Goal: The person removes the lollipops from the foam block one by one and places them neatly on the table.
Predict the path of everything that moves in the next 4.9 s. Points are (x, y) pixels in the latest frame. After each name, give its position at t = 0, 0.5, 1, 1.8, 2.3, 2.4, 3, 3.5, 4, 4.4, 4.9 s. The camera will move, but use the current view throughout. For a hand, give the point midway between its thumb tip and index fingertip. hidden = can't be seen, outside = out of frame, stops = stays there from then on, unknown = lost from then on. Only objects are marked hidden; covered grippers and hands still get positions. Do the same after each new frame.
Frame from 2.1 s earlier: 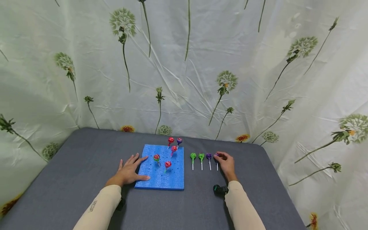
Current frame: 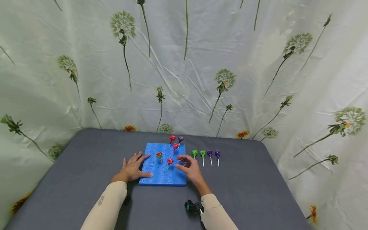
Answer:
red lollipop with green stick: (170, 162) (170, 162) (170, 163) (170, 162) (176, 159) (177, 159) (186, 160) (192, 164) (196, 181) stops
right hand: (175, 162) (168, 163) (167, 164) (168, 163) (174, 159) (175, 160) (185, 161) (191, 164) (196, 168) (192, 177) (190, 185)

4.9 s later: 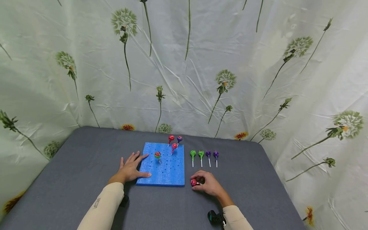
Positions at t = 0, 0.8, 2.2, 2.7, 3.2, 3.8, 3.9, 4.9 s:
red lollipop with green stick: (194, 182) (194, 182) (195, 172) stops
right hand: (189, 185) (189, 185) (191, 171) (190, 171) (190, 172) (190, 172) (190, 172) (181, 151)

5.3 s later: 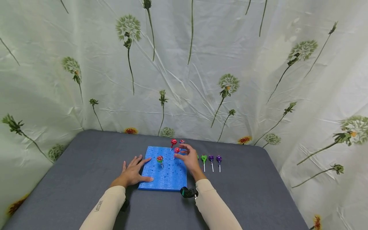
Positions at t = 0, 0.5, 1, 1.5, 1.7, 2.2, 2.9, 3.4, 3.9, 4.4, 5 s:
pink lollipop: (177, 151) (177, 152) (177, 152) (179, 149) (180, 151) (191, 157) (204, 168) (207, 174) (206, 176) stops
right hand: (175, 150) (173, 151) (173, 153) (176, 150) (177, 151) (189, 158) (201, 168) (205, 173) (204, 175) (201, 176) (201, 176)

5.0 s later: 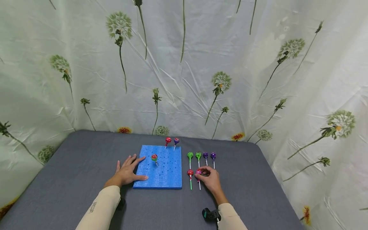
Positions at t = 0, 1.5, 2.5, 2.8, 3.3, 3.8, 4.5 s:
green and red lollipop: (154, 158) (154, 158) (154, 159) (156, 157) (159, 155) (167, 155) (183, 159)
right hand: (195, 173) (165, 160) (150, 160) (152, 158) (155, 156) (163, 155) (180, 159)

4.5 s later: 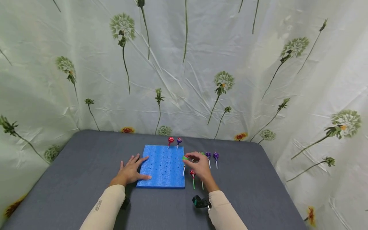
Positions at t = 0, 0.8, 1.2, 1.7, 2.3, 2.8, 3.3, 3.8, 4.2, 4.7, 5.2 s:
green and red lollipop: (185, 159) (204, 164) (208, 168) (209, 173) stops
right hand: (183, 159) (202, 164) (206, 168) (208, 172) (206, 172) (206, 174) (207, 173) (207, 173) (206, 173) (208, 166) (195, 152)

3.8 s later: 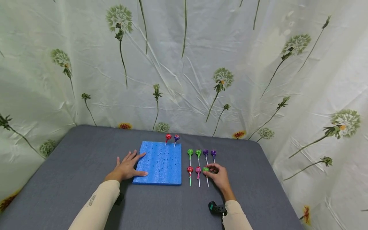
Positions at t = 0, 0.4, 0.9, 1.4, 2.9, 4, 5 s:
purple lollipop with pink top: (177, 137) (177, 137) (177, 137) (177, 137) (176, 138) (179, 137) (191, 147)
right hand: (204, 171) (203, 170) (205, 164) (193, 150) (174, 139) (177, 137) (188, 147)

